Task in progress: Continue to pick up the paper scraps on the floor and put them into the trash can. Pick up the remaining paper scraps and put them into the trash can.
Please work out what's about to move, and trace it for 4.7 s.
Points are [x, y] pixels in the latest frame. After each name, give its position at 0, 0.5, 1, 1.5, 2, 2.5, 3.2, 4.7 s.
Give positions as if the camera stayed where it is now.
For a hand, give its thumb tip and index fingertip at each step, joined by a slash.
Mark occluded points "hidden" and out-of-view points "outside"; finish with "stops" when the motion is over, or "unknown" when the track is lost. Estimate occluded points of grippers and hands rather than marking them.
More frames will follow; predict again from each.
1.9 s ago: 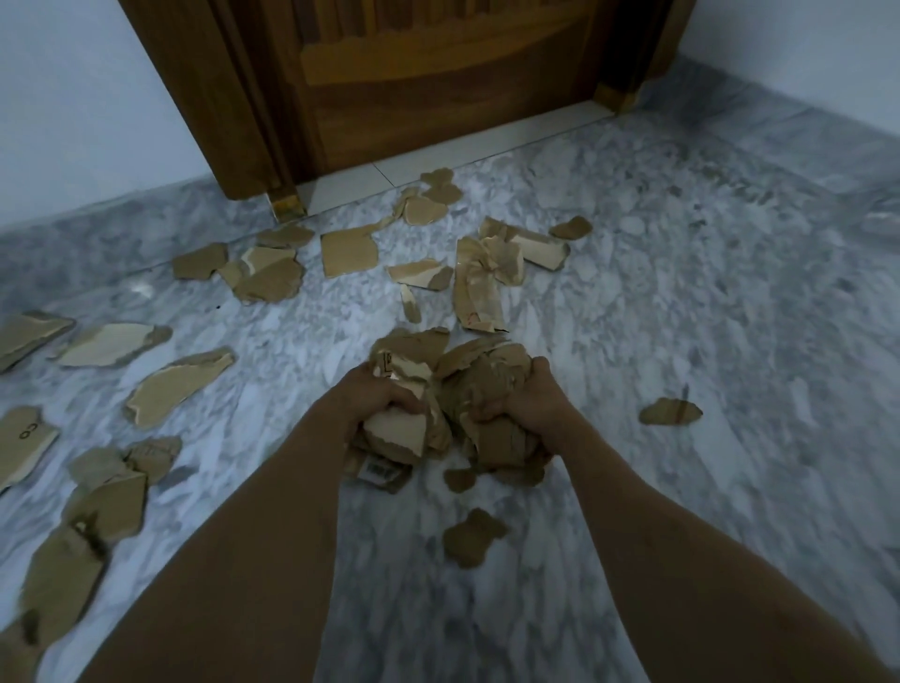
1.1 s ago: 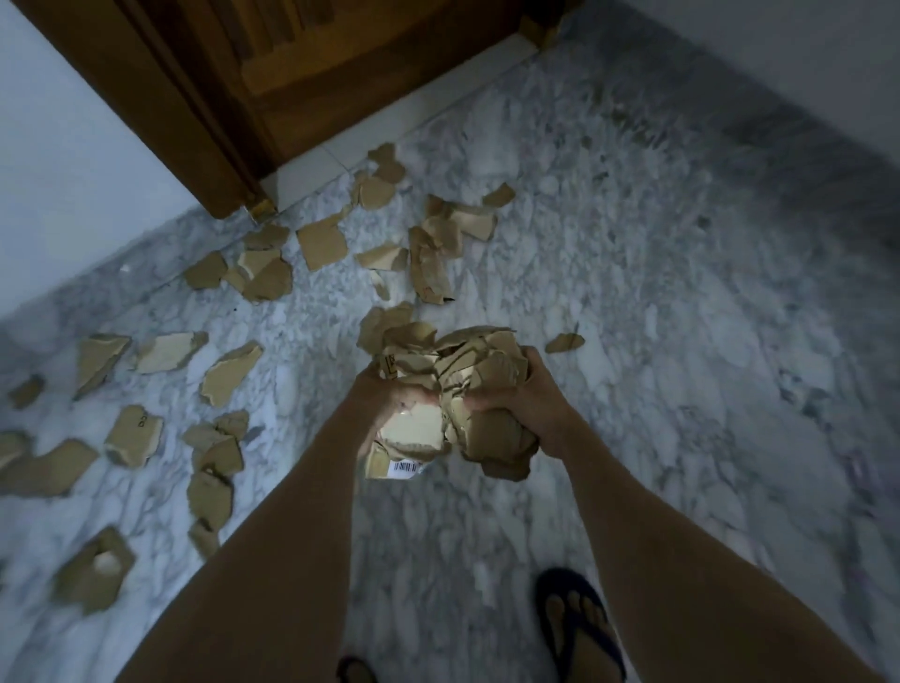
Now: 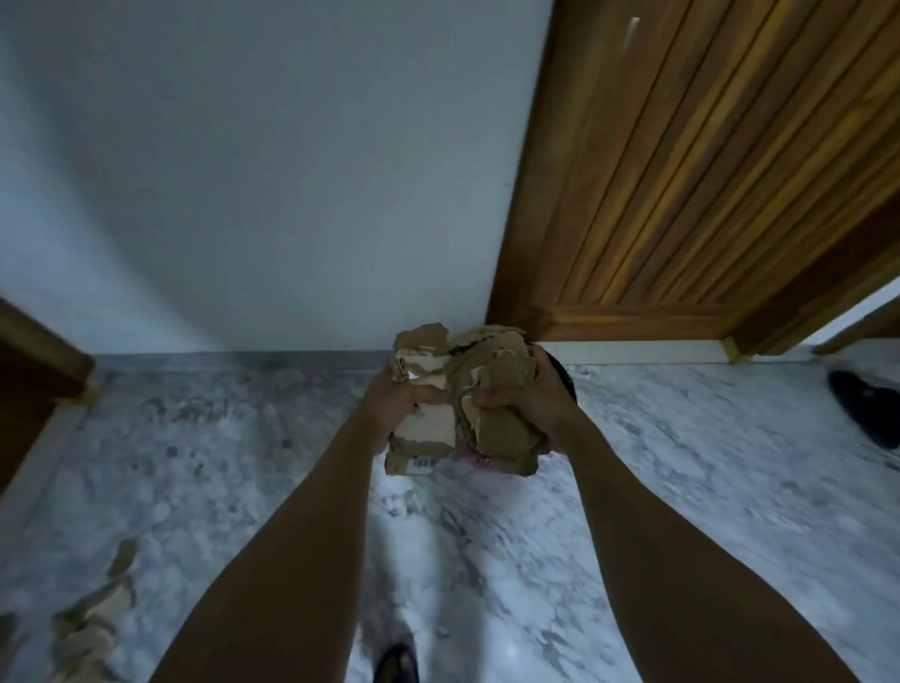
bunch of torn cardboard scraps: [458, 400] [528, 354] [518, 374] [500, 364] hidden hidden hidden hidden
left hand: [456, 400]/[445, 379] [519, 363]/[515, 353] [511, 392]/[498, 385] [419, 405]/[418, 409] outside outside outside [75, 671]/outside
right hand: [473, 398]/[502, 352] [533, 358]/[550, 344] [521, 384]/[528, 373] [450, 397]/[449, 382] [232, 644]/[217, 628] [159, 673]/[144, 668] [224, 646]/[218, 658] [86, 624]/[84, 592]

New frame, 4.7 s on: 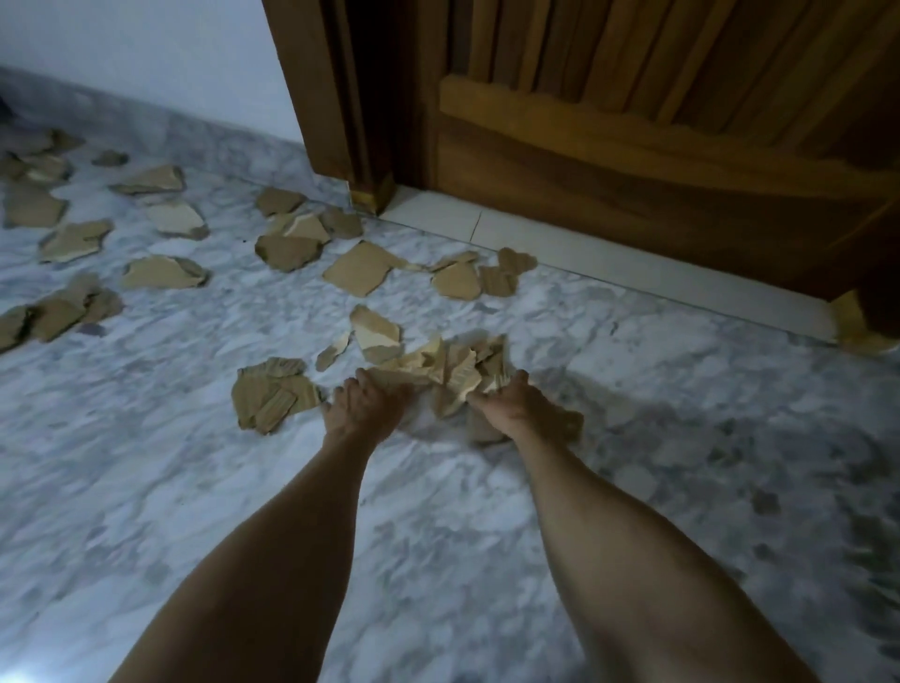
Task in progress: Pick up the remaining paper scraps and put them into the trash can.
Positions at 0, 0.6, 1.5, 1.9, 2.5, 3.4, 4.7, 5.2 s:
bunch of crumpled brown cardboard scraps: [401, 373] [396, 418] [443, 407] [437, 414] [291, 400] [296, 382] [345, 349] [372, 292]
stack of cardboard scraps with white top piece: [492, 394] [511, 419] [542, 410] [509, 368] [452, 376] [366, 351] [396, 295] [448, 246]
left hand: [409, 380]/[360, 380] [355, 398]/[361, 413] [479, 422]/[403, 363] [452, 413]/[427, 397] [329, 399]/[283, 376] [324, 400]/[288, 356] [348, 305]/[340, 305] [373, 278]/[368, 272]
right hand: [470, 389]/[520, 377] [501, 433]/[522, 414] [535, 426]/[563, 406] [485, 375]/[521, 349] [435, 394]/[463, 351] [343, 366]/[386, 323] [378, 299]/[399, 302] [434, 253]/[447, 235]

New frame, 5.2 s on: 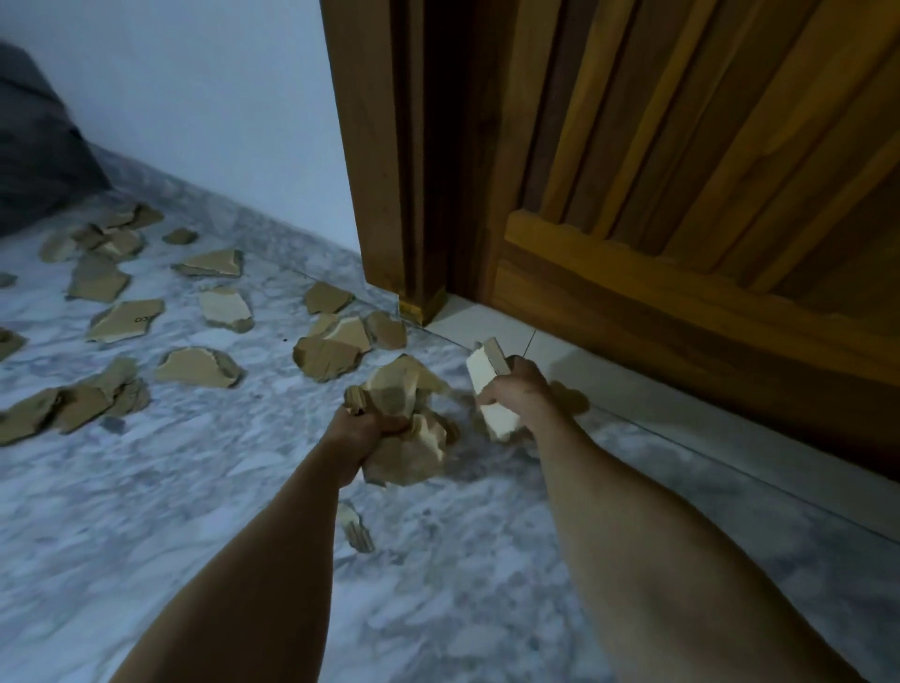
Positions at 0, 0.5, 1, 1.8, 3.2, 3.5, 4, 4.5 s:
bunch of crumpled brown cardboard scraps: [404, 437] [407, 424] [413, 417] [404, 427] [334, 468] [331, 456] [307, 458] [272, 498]
stack of cardboard scraps with white top piece: [495, 389] [490, 417] [510, 406] [520, 433] [358, 423] [369, 409] [380, 408] [357, 473]
left hand: [407, 426]/[403, 415] [412, 405]/[376, 383] [415, 385]/[392, 375] [406, 422]/[383, 403] [322, 408]/[306, 419] [348, 448]/[330, 439] [289, 466]/[276, 450] [252, 496]/[239, 480]
right hand: [478, 400]/[495, 376] [492, 445]/[494, 398] [496, 424]/[514, 388] [495, 451]/[537, 411] [341, 465]/[341, 433] [345, 443]/[356, 416] [365, 414]/[374, 409] [334, 491]/[353, 444]

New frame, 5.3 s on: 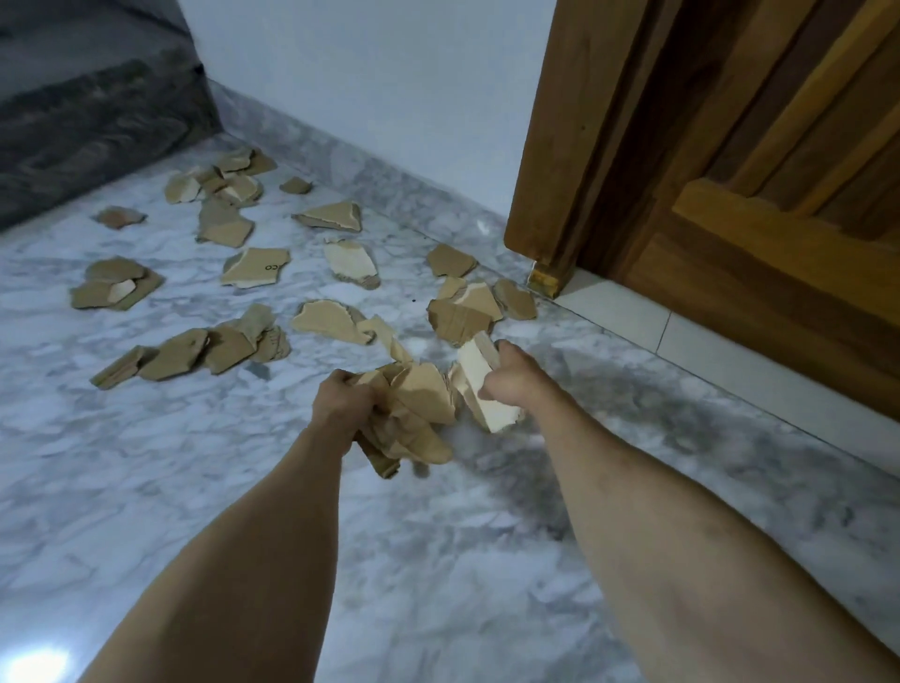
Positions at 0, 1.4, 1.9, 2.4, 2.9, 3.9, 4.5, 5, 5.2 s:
bunch of crumpled brown cardboard scraps: [402, 415] [414, 330] [449, 317] [471, 314] [363, 293] [266, 332] [253, 316] [259, 333] [262, 329]
stack of cardboard scraps with white top piece: [487, 382] [471, 322] [511, 317] [515, 337] [453, 271] [402, 267] [348, 279] [343, 289] [339, 289]
left hand: [385, 401]/[370, 385] [394, 304]/[379, 309] [439, 300]/[435, 296] [464, 302]/[448, 294] [351, 299]/[335, 293] [248, 327]/[240, 333] [230, 313]/[224, 322] [239, 301]/[214, 320] [246, 305]/[223, 311]
right hand: [484, 386]/[490, 357] [474, 318]/[498, 292] [500, 317]/[522, 302] [503, 306]/[504, 307] [445, 281]/[456, 257] [391, 280]/[399, 272] [334, 280]/[373, 258] [331, 297]/[350, 275] [322, 296]/[344, 277]

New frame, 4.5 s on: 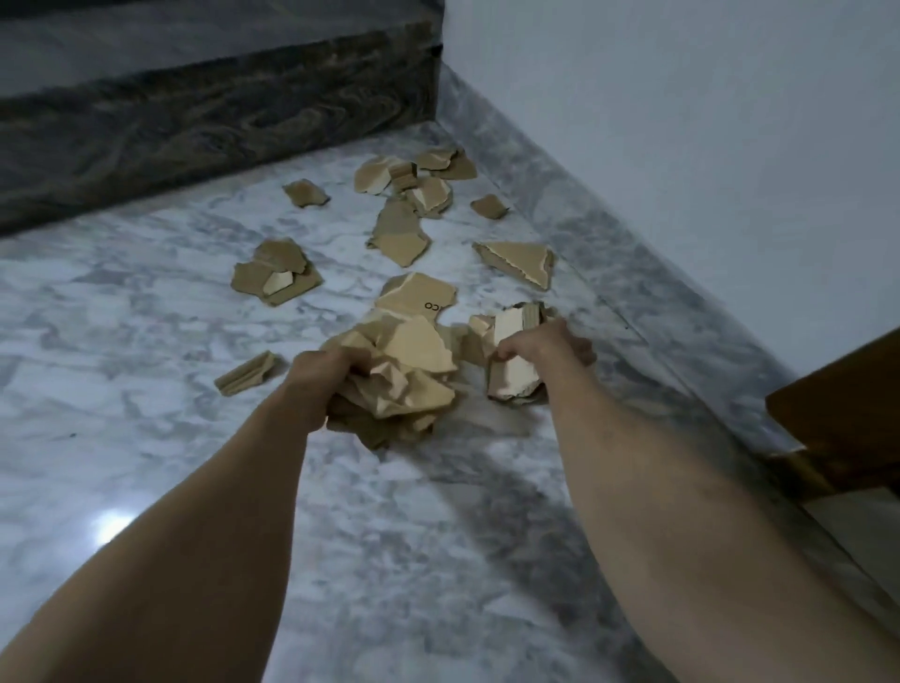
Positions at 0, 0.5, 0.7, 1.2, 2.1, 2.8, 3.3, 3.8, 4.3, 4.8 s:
bunch of crumpled brown cardboard scraps: [392, 377] [392, 398] [397, 400] [260, 378] [300, 405] [303, 382] [307, 383] [321, 379] [334, 442] [353, 430]
stack of cardboard scraps with white top piece: [513, 353] [505, 375] [502, 375] [416, 351] [409, 401] [421, 327] [442, 309] [408, 334] [462, 441] [459, 438]
left hand: [370, 367]/[360, 372] [385, 360]/[351, 360] [390, 367]/[363, 361] [258, 343]/[238, 357] [274, 388]/[263, 389] [287, 372]/[273, 372] [287, 385]/[280, 386] [311, 396]/[307, 389] [330, 422]/[309, 413] [343, 428]/[339, 417]
right hand: [497, 354]/[552, 335] [488, 382]/[519, 357] [479, 381]/[512, 359] [394, 365]/[425, 329] [394, 420]/[412, 386] [408, 335]/[454, 276] [436, 320]/[472, 270] [403, 340]/[424, 299] [436, 470]/[464, 413] [429, 453]/[459, 403]

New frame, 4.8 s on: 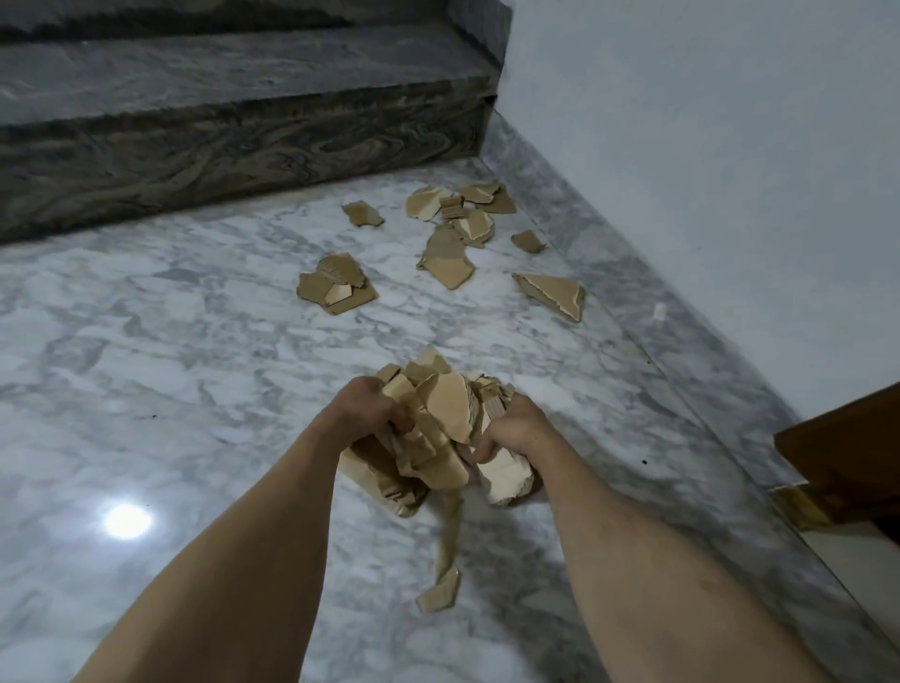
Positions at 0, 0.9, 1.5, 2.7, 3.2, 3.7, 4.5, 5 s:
bunch of crumpled brown cardboard scraps: [415, 432] [410, 386] [459, 271] [353, 269] [369, 304] [324, 280] [387, 263] [391, 230]
stack of cardboard scraps with white top piece: [501, 448] [546, 341] [566, 306] [500, 289] [459, 268] [447, 273] [465, 277] [529, 220]
left hand: [410, 429]/[400, 420] [406, 388]/[390, 384] [461, 263]/[440, 267] [352, 258]/[339, 268] [366, 288]/[347, 297] [319, 276]/[323, 271] [388, 256]/[372, 249] [393, 212]/[380, 220]
right hand: [476, 459]/[500, 416] [533, 343]/[561, 317] [554, 315]/[566, 289] [481, 289]/[513, 276] [440, 269]/[461, 254] [427, 272]/[486, 245] [440, 278]/[468, 272] [510, 209]/[528, 219]

